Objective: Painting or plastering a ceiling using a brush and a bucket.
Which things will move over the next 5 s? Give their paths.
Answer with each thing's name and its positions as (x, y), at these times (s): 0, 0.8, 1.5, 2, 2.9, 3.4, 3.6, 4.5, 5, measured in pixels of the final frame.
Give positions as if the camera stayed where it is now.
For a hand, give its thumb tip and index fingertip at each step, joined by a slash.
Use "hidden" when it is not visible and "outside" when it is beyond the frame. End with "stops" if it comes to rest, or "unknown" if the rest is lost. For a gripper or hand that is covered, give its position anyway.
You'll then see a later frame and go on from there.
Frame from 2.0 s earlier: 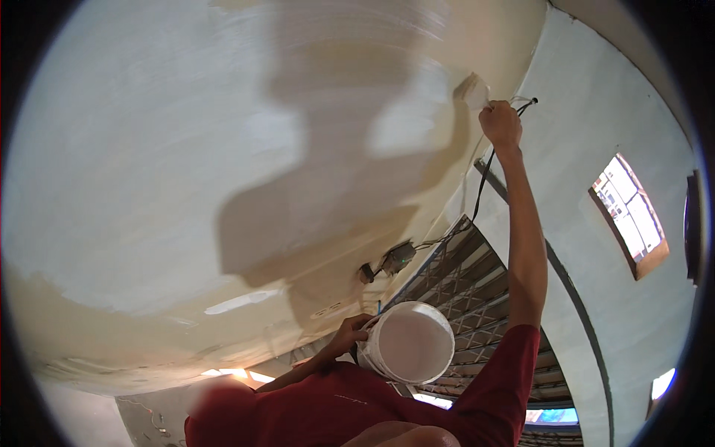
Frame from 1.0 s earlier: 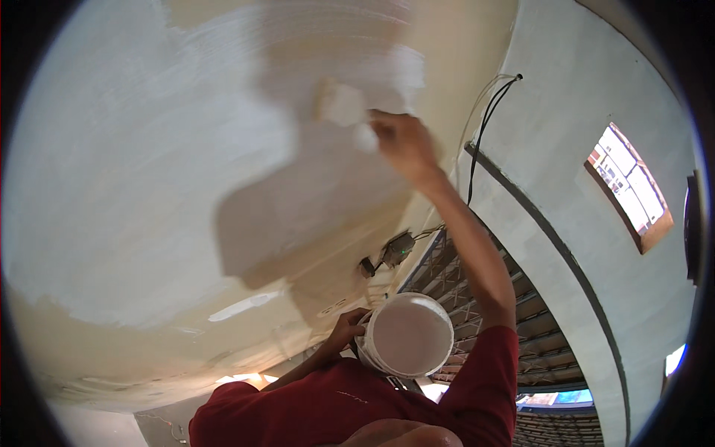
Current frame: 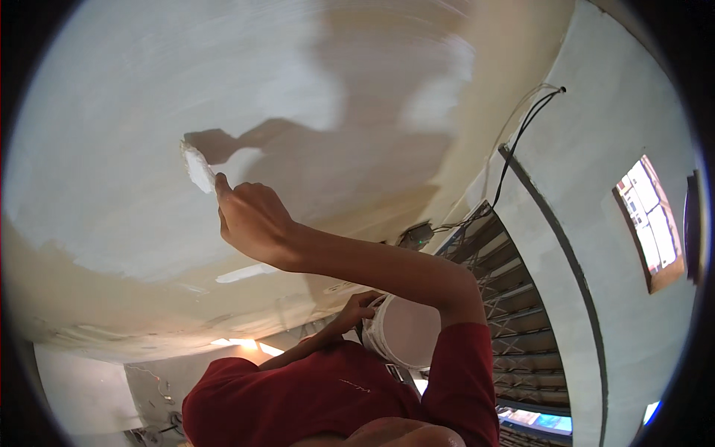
wide paint brush: (201, 171) (458, 125) (282, 156) (484, 118) (371, 27) (478, 52) (390, 23) (458, 47) (368, 22)
white plastic paint bucket: (402, 332) (417, 325) (414, 329) (416, 327) stops
right hand: (235, 203)/(233, 172) (457, 144)/(463, 140) (313, 186)/(314, 172) (489, 131)/(489, 131) (404, 40)/(404, 33) (490, 61)/(490, 65) (407, 37)/(412, 45) (478, 63)/(483, 62) (403, 46)/(408, 33)

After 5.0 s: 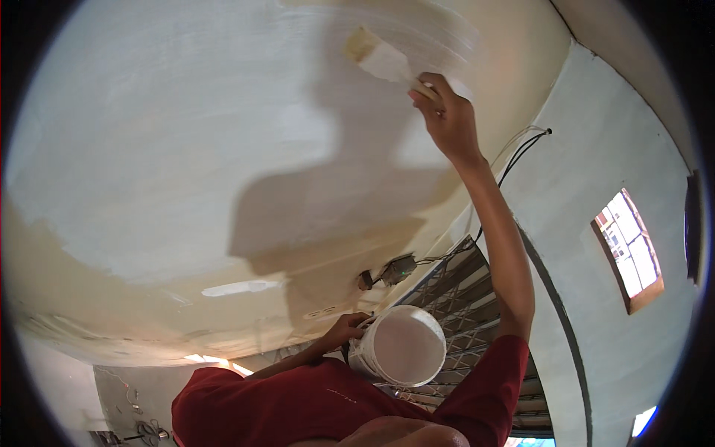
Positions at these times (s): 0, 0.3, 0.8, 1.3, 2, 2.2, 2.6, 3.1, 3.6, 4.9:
wide paint brush: (388, 63) (413, 74) (416, 107) (367, 82) (315, 71) (398, 80) (498, 110) (324, 63) (381, 73) (399, 57)
right hand: (415, 89)/(421, 78) (447, 97)/(446, 84) (441, 135)/(443, 127) (404, 101)/(407, 90) (352, 89)/(359, 91) (427, 93)/(429, 96) (505, 114)/(507, 121) (341, 84)/(351, 98) (412, 85)/(415, 89) (427, 75)/(427, 75)

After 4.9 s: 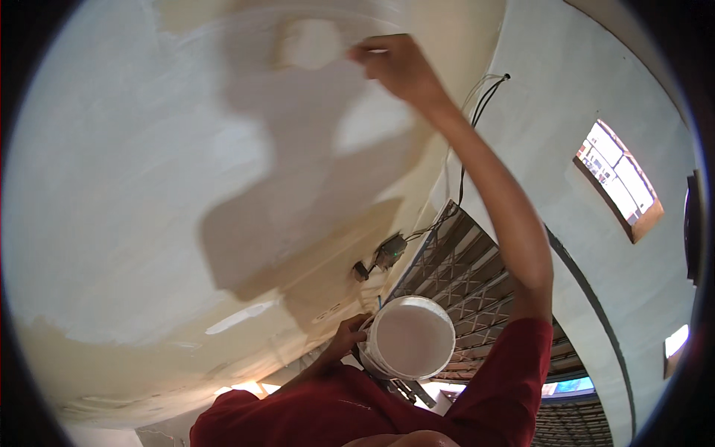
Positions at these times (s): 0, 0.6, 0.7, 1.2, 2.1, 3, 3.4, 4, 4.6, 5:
wide paint brush: (317, 45) (376, 47) (305, 53) (295, 51) (221, 40) (438, 37) (123, 71) (412, 13) (93, 96) (334, 19)
white plastic paint bucket: (410, 337) (411, 336) (411, 337) (407, 337) (408, 334) (411, 333) (407, 330) (404, 328) (396, 330) (404, 333)
right hand: (353, 55)/(355, 55) (385, 58)/(392, 64) (328, 71)/(336, 79) (335, 58)/(338, 60) (250, 61)/(259, 66) (449, 38)/(455, 42) (155, 70)/(172, 69) (441, 14)/(448, 19) (125, 92)/(130, 81) (366, 25)/(367, 30)

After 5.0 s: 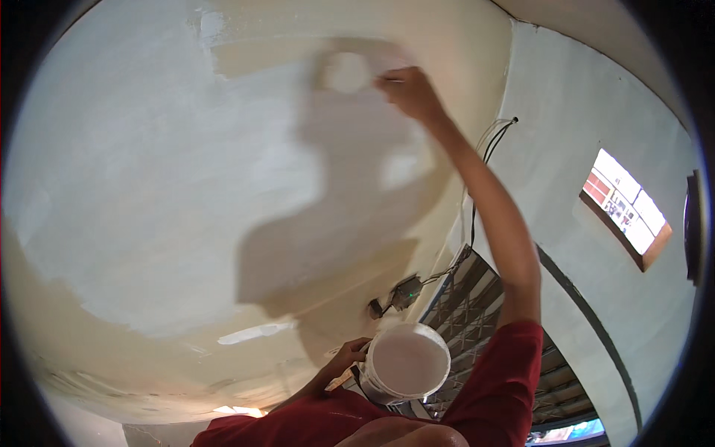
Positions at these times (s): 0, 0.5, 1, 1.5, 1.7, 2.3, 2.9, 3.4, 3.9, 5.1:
wide paint brush: (352, 74) (448, 105) (265, 113) (375, 130) (437, 131) (496, 334) (493, 341) (483, 324) (334, 172) (385, 154)
right hand: (376, 80)/(379, 84) (458, 106)/(465, 109) (267, 161)/(268, 159) (397, 140)/(399, 140) (453, 143)/(456, 144) (501, 352)/(491, 362) (494, 362)/(486, 364) (493, 350)/(486, 351) (369, 199)/(363, 213) (397, 167)/(402, 164)

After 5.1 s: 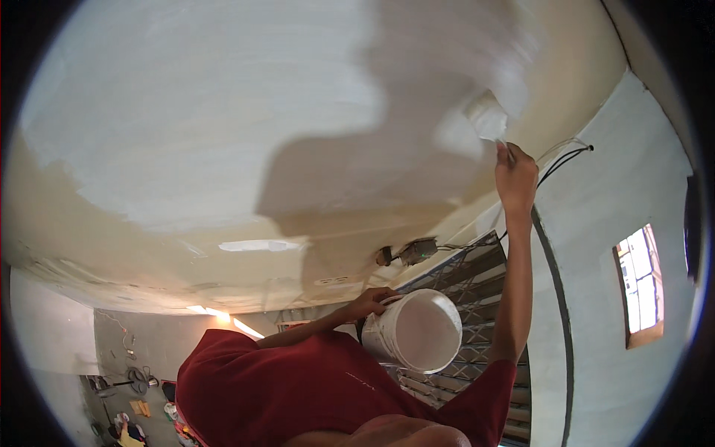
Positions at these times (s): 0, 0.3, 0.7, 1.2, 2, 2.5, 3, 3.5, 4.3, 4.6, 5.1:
wide paint brush: (489, 121) (331, 70) (481, 87) outside outside outside (521, 14) outside (580, 167) (506, 308) (411, 324)
right hand: (498, 140)/(501, 139) (376, 99)/(381, 94) (502, 106)/(503, 108) outside (513, 11)/(519, 13) outside (551, 33)/(552, 45) outside (590, 184)/(588, 189) (531, 331)/(525, 325) (423, 329)/(420, 327)

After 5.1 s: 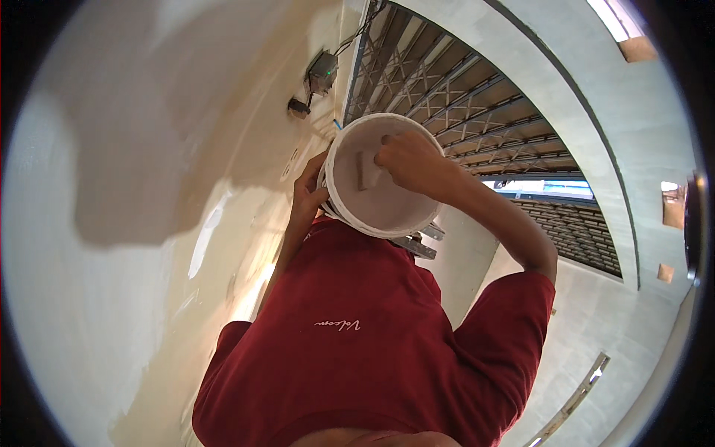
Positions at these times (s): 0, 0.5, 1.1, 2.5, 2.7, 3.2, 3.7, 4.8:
wide paint brush: (370, 169) (376, 181) (415, 160) (416, 172) stops
right hand: (387, 164)/(382, 163) (390, 170)/(393, 166) (448, 191)/(456, 187) (445, 204)/(448, 209) (445, 205)/(448, 208) (446, 198)/(451, 205) (444, 197)/(449, 193) (448, 200)/(454, 196)

